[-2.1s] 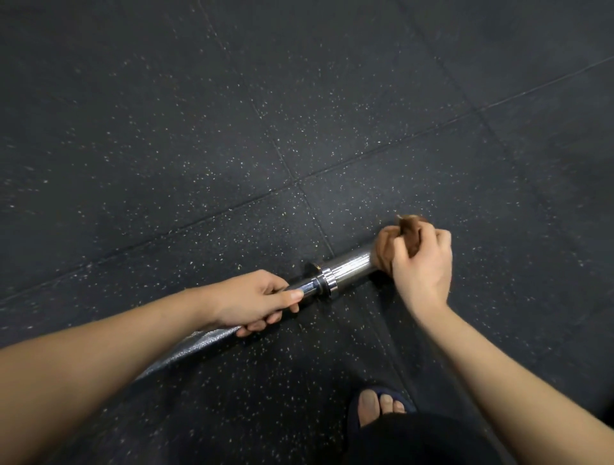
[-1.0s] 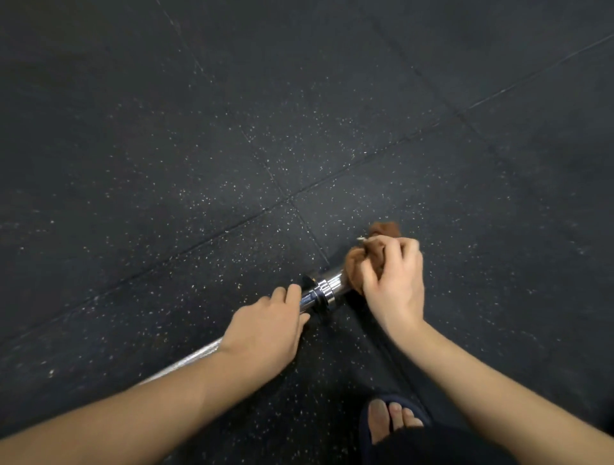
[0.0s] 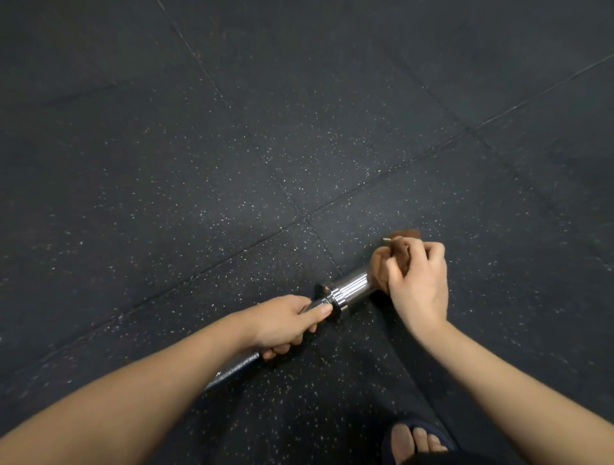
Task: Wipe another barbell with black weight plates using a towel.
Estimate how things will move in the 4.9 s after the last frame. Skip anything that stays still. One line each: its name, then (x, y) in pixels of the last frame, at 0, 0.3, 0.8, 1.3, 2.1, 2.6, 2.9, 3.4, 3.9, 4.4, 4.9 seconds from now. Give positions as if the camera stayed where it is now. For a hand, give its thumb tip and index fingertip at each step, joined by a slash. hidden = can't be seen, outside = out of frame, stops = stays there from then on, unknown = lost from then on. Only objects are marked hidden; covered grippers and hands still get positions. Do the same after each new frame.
brown towel: (392, 258) (370, 272) (369, 272) (364, 276) (398, 259) (342, 246) (374, 242) (357, 234) (297, 275) (290, 292) (279, 297)
chrome barbell with black weight plate: (278, 336) (273, 338) (286, 326) (278, 333) (286, 326) (272, 312) (272, 308) (262, 304) (223, 327) (165, 362) (165, 362)
left hand: (331, 304)/(312, 327) (332, 301)/(313, 325) (331, 329)/(306, 303) (323, 303)/(308, 323) (322, 334)/(312, 301) (316, 302)/(300, 292) (312, 292)/(297, 290) (308, 288)/(295, 284) (258, 329)/(251, 305) (188, 364)/(188, 348) (188, 366)/(182, 356)
right hand: (390, 259)/(395, 243) (370, 275)/(368, 256) (364, 277)/(369, 260) (359, 288)/(362, 265) (396, 258)/(406, 243) (341, 240)/(352, 230) (375, 242)/(383, 225) (355, 233)/(363, 220) (297, 303)/(295, 258) (293, 301)/(295, 269) (275, 303)/(281, 280)

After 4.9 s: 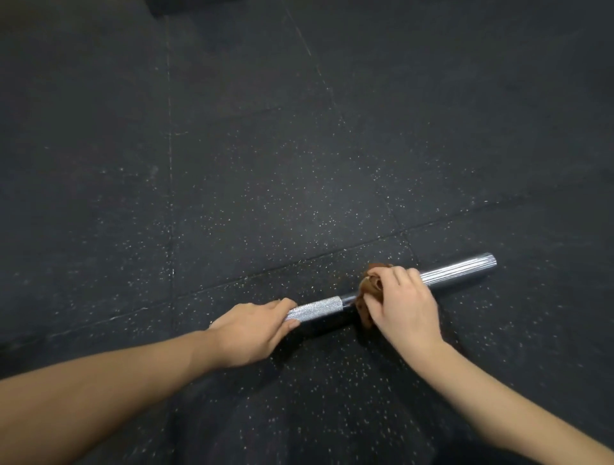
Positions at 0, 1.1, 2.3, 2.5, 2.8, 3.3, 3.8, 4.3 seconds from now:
brown towel: (372, 292) (351, 316) (315, 313) (268, 326) (303, 315) (225, 332) (214, 339) (205, 341)
chrome barbell with black weight plate: (278, 317) (225, 337) (159, 356) (157, 355) (156, 356) (157, 352) (160, 352) (164, 351)
left hand: (295, 324)/(288, 318) (259, 336)/(268, 309) (256, 339)/(230, 331) (257, 341)/(235, 328) (228, 349)/(218, 332) (188, 347)/(192, 330) (186, 360)/(183, 341) (180, 357)/(172, 349)
right hand: (368, 297)/(377, 279) (351, 343)/(336, 283) (303, 304)/(299, 287) (256, 318)/(258, 299) (292, 307)/(293, 291) (222, 329)/(219, 301) (213, 326)/(203, 309) (202, 377)/(206, 335)

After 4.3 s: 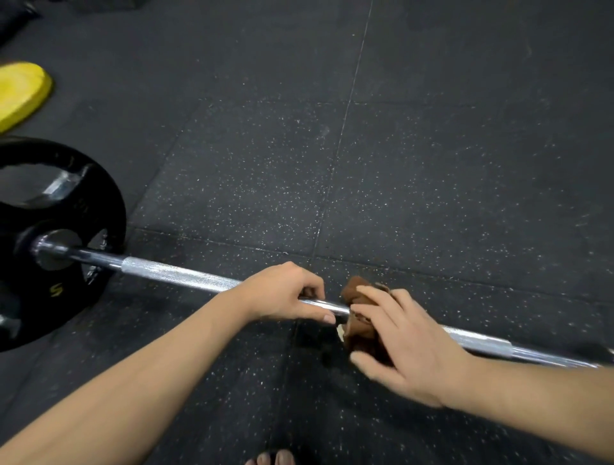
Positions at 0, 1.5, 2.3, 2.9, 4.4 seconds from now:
brown towel: (363, 316) (331, 318) (269, 301) (246, 295) (190, 278)
chrome barbell with black weight plate: (317, 305) (287, 299) (296, 298) (273, 290) (267, 293)
left hand: (334, 318)/(320, 305) (272, 305)/(265, 285) (214, 288)/(219, 266) (212, 290)/(216, 266) (170, 281)/(159, 254)
right hand: (356, 349)/(359, 310) (334, 326)/(319, 305) (266, 302)/(263, 271) (244, 298)/(240, 282) (185, 270)/(203, 263)

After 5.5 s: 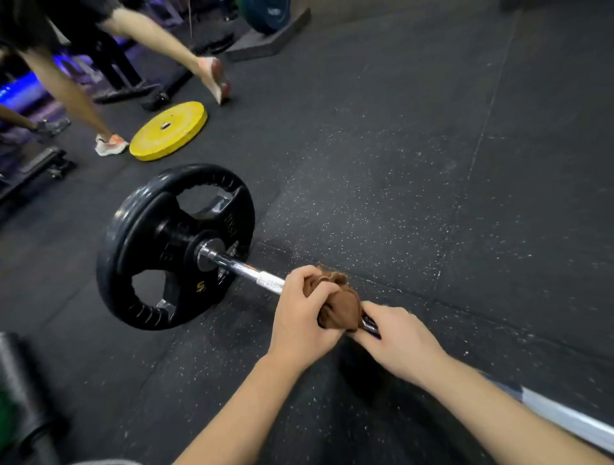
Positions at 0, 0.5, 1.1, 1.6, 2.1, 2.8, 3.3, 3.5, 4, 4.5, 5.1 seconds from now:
brown towel: (334, 300) (328, 291) (319, 288) (321, 284) (288, 272) (319, 287) (280, 269) (279, 266) (296, 275) (234, 249) (224, 246)
left hand: (342, 316)/(341, 291) (334, 288)/(319, 290) (336, 289)/(324, 288) (329, 292)/(328, 279) (298, 280)/(293, 269) (323, 292)/(318, 281) (289, 276)/(285, 268) (278, 271)/(274, 262) (299, 284)/(294, 274) (241, 252)/(234, 246) (224, 246)/(219, 240)
right hand: (348, 328)/(353, 321) (341, 331)/(347, 319) (343, 326)/(340, 314) (345, 327)/(341, 314) (344, 326)/(338, 313) (345, 325)/(338, 310) (346, 323)/(338, 313) (346, 323)/(338, 314) (345, 323)/(337, 313) (342, 342)/(356, 313) (344, 320)/(357, 333)

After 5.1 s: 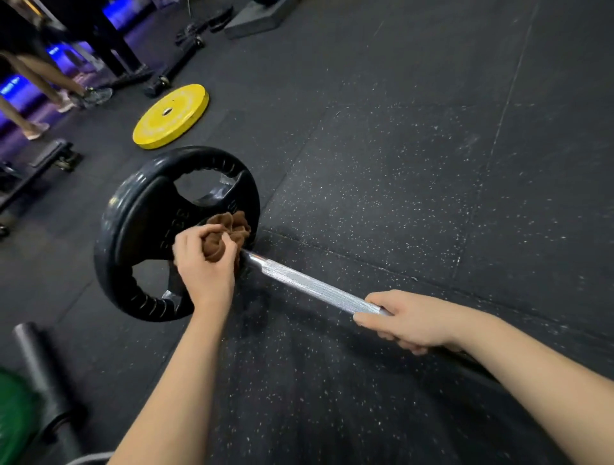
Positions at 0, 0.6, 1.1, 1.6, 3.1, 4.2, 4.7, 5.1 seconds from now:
brown towel: (224, 237) (284, 256) (263, 249) (281, 254) (261, 243) (273, 246) (305, 266) (366, 297)
chrome barbell with black weight plate: (446, 340) (462, 353) (451, 348) (455, 347) (433, 340) (449, 346) (445, 352) (429, 340)
left hand: (225, 236)/(219, 231) (284, 257)/(280, 250) (267, 248)/(260, 242) (274, 254)/(273, 248) (274, 248)/(259, 243) (276, 259)/(270, 233) (308, 268)/(299, 251) (367, 319)/(366, 286)
right hand: (354, 314)/(370, 326) (356, 319)/(366, 322) (355, 315)/(363, 321) (355, 314)/(361, 318) (391, 320)/(385, 322) (424, 351)/(405, 312) stops

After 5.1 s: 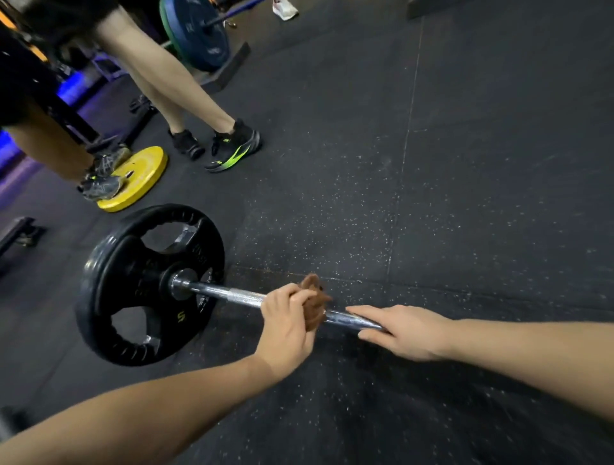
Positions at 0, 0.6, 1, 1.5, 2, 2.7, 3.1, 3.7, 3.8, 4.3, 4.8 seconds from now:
brown towel: (312, 300) (355, 317) (350, 311) (370, 319) (399, 330) (418, 333) (470, 352) (521, 359) (497, 358) (576, 371) outside
chrome barbell with black weight plate: (365, 323) (382, 327) (377, 327) (377, 327) (381, 329) (381, 330) (382, 329) (385, 329) (387, 329) (388, 330) (463, 343)
left hand: (316, 318)/(310, 291) (357, 333)/(354, 301) (363, 321)/(346, 301) (386, 333)/(370, 308) (414, 342)/(396, 323) (430, 346)/(415, 325) (475, 371)/(466, 338) (532, 382)/(516, 345) (507, 380)/(495, 346) (582, 394)/(567, 355) outside
right hand: (359, 333)/(346, 307) (435, 358)/(455, 352) (450, 356)/(471, 354) (451, 357)/(470, 355) (476, 364)/(482, 355) (486, 370)/(481, 349) (519, 381)/(521, 353) (568, 384)/(555, 360) (604, 395)/(583, 367) outside outside

